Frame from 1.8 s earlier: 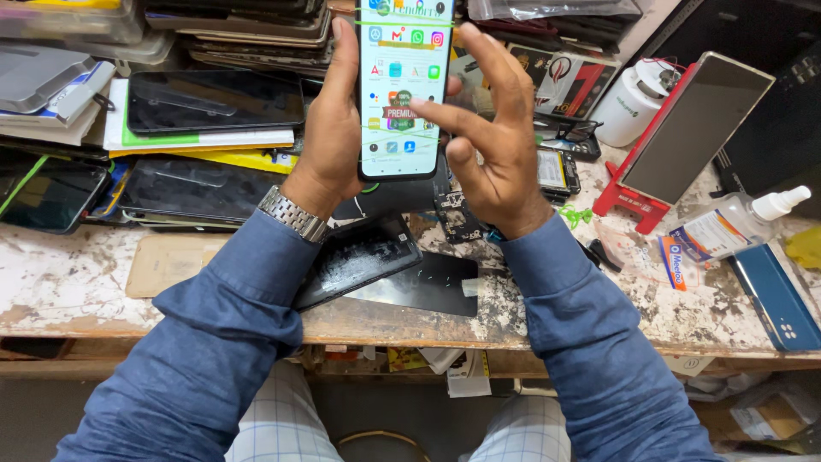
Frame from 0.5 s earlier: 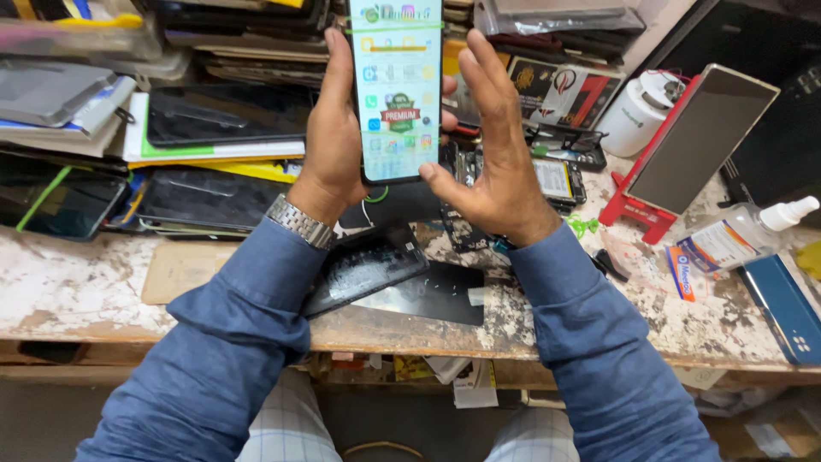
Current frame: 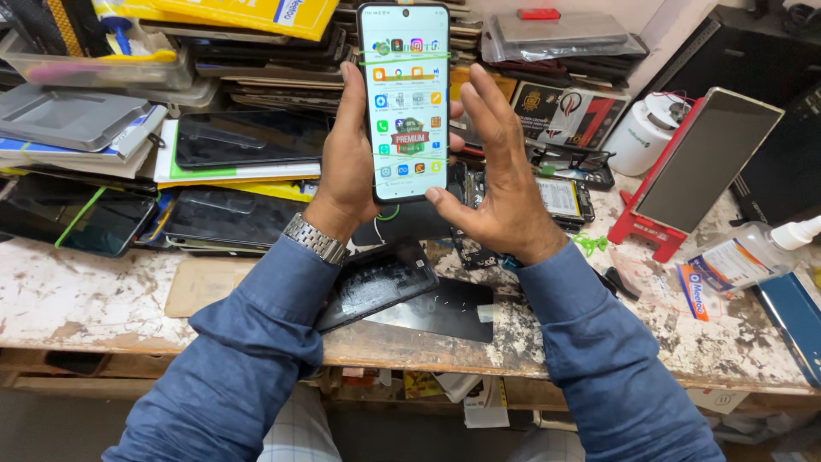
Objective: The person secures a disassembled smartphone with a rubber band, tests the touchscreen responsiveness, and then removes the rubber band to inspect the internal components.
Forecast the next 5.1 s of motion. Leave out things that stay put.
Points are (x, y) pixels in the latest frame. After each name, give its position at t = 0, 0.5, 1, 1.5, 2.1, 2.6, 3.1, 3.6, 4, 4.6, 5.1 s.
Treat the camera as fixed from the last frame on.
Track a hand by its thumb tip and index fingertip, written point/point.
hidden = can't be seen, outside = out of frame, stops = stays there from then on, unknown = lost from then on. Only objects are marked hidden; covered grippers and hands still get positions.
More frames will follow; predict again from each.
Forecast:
smartphone with green rubber band: (407, 105) (409, 102) (414, 106) (422, 110) (421, 115) (421, 124) (420, 124) (445, 132) (455, 141) (449, 137) (436, 119)
left hand: (343, 69)/(436, 69) (344, 65)/(438, 69) (348, 68)/(438, 68) (360, 72)/(445, 74) (360, 77)/(446, 79) (359, 73)/(445, 82) (359, 83)/(448, 92) (398, 84)/(473, 104) (410, 94)/(480, 116) (406, 91)/(476, 111) (379, 80)/(462, 98)
right hand: (430, 193)/(470, 96) (432, 188)/(474, 93) (424, 197)/(439, 116) (409, 217)/(412, 140) (415, 209)/(443, 140) (408, 219)/(426, 146) (421, 214)/(461, 140) (446, 173)/(505, 75) (434, 182)/(483, 77) (444, 172)/(490, 77) (445, 184)/(448, 127)

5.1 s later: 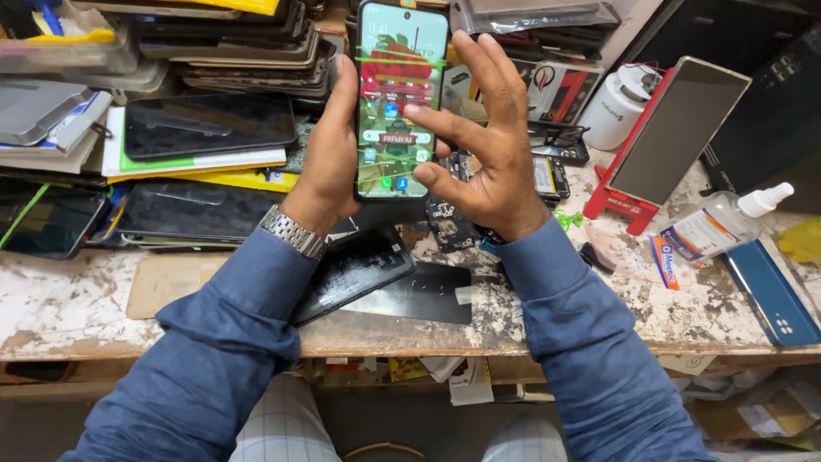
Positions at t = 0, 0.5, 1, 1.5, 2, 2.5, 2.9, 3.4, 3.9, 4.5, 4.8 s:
smartphone with green rubber band: (399, 103) (397, 105) (390, 108) (393, 112) (391, 110) (395, 111) (392, 109) (380, 106) (382, 102) (390, 107) (390, 109)
left hand: (335, 62)/(425, 79) (332, 65)/(423, 74) (323, 67)/(412, 64) (329, 65)/(415, 70) (327, 65)/(413, 69) (328, 68)/(413, 65) (329, 66)/(419, 65) (306, 66)/(406, 59) (308, 60)/(408, 61) (323, 66)/(406, 60) (323, 65)/(415, 67)
right hand: (412, 171)/(412, 111) (451, 138)/(436, 81) (445, 146)/(413, 112) (450, 138)/(412, 106) (444, 144)/(413, 113) (443, 145)/(411, 109) (434, 142)/(444, 77) (413, 181)/(445, 77) (414, 176)/(446, 77) (395, 186)/(384, 127) (410, 164)/(413, 112)

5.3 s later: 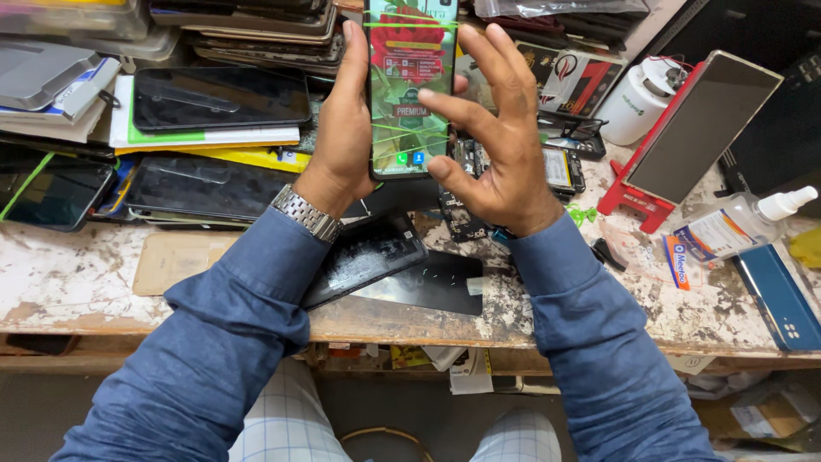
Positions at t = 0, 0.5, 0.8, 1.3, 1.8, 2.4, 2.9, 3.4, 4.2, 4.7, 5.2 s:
smartphone with green rubber band: (410, 80) (410, 83) (412, 82) (411, 83) (410, 78) (403, 60) (402, 61) (402, 62) (409, 66) stops
left hand: (345, 28)/(433, 29) (346, 25)/(441, 40) (348, 33)/(436, 31) (348, 29)/(439, 34) (340, 23)/(439, 31) (329, 12)/(432, 16) (327, 12)/(432, 17) (329, 11)/(433, 19) (341, 12)/(435, 18) (349, 16)/(441, 22) (348, 17)/(446, 33)
right hand: (426, 161)/(423, 100) (470, 135)/(443, 64) (465, 131)/(449, 68) (460, 136)/(428, 91) (453, 132)/(462, 54) (428, 153)/(465, 35) (426, 152)/(463, 36) (427, 151)/(466, 35) (410, 168)/(406, 96) (416, 164)/(413, 99) (447, 131)/(458, 95)

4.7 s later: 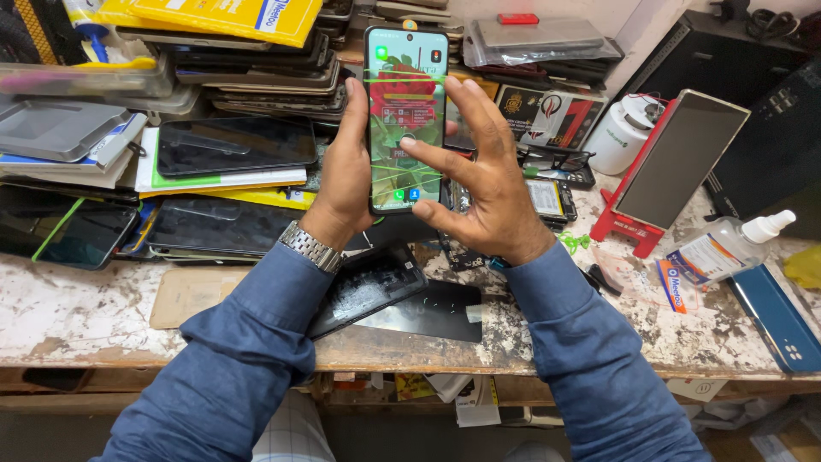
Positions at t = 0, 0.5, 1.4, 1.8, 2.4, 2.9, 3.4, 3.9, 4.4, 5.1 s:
smartphone with green rubber band: (405, 122) (405, 120) (398, 113) (390, 129) (374, 136) (382, 110) (396, 150) (423, 252) (438, 244) (470, 233)
left hand: (348, 81)/(428, 81) (347, 82)/(433, 91) (335, 77)/(421, 84) (330, 86)/(417, 96) (294, 89)/(389, 97) (323, 60)/(416, 70) (336, 102)/(430, 119) (360, 208)/(451, 222) (376, 204)/(463, 214) (453, 227)/(492, 198)
right hand: (410, 204)/(405, 148) (436, 174)/(445, 142) (690, 191)/(711, 102) (765, 272)/(775, 167) (724, 254)/(746, 152) (697, 282)/(741, 183) (572, 353)/(640, 263) (497, 320)/(519, 269) (457, 344)/(449, 267) (578, 302)/(550, 244)

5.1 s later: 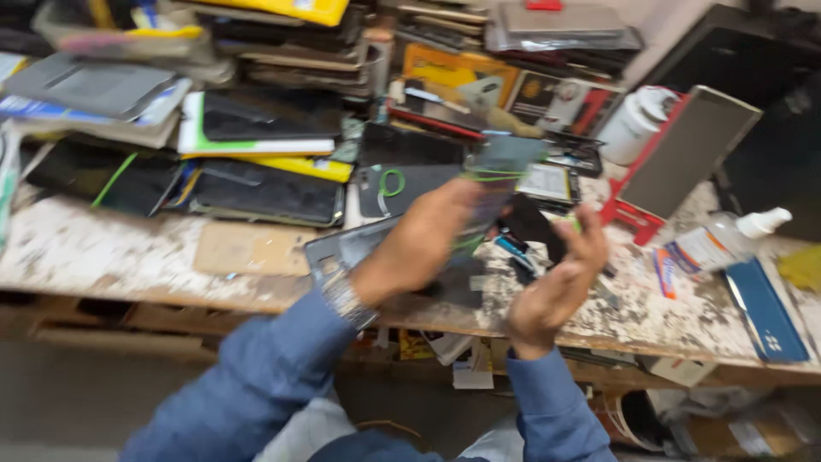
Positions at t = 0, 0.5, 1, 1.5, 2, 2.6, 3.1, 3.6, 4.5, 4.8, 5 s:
smartphone with green rubber band: (485, 205) (587, 210) (429, 256) (437, 259) (425, 258) (415, 252) (404, 256) (427, 256) stops
left hand: (470, 198)/(507, 176) (578, 260)/(591, 160) (374, 229)/(452, 227) (382, 235)/(454, 229) (370, 235)/(431, 224) (361, 230)/(432, 227) (355, 235)/(414, 224) (372, 234)/(447, 234) (375, 227)/(446, 219) stops
right hand: (571, 270)/(554, 221) (592, 259)/(584, 221) (499, 329)/(479, 262) (461, 336)/(449, 269) (448, 339)/(438, 273) (474, 314)/(461, 260) (470, 316)/(457, 261) (482, 312)/(468, 261) (620, 211)/(632, 230) (614, 215)/(627, 233) (609, 209)/(626, 229)

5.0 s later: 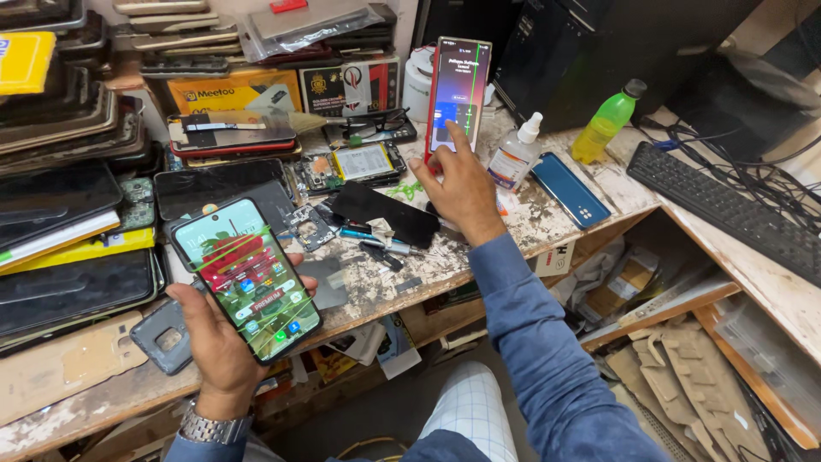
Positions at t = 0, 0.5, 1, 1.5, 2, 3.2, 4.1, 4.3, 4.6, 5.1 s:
right hand: (414, 164)/(439, 174) (413, 160)/(436, 169) (334, 259)/(338, 243) (308, 308)/(304, 268) (289, 352)/(267, 299) (303, 392)/(284, 336) (287, 340)/(286, 304) (286, 352)/(280, 310) (283, 369)/(267, 320) (283, 372)/(266, 316)

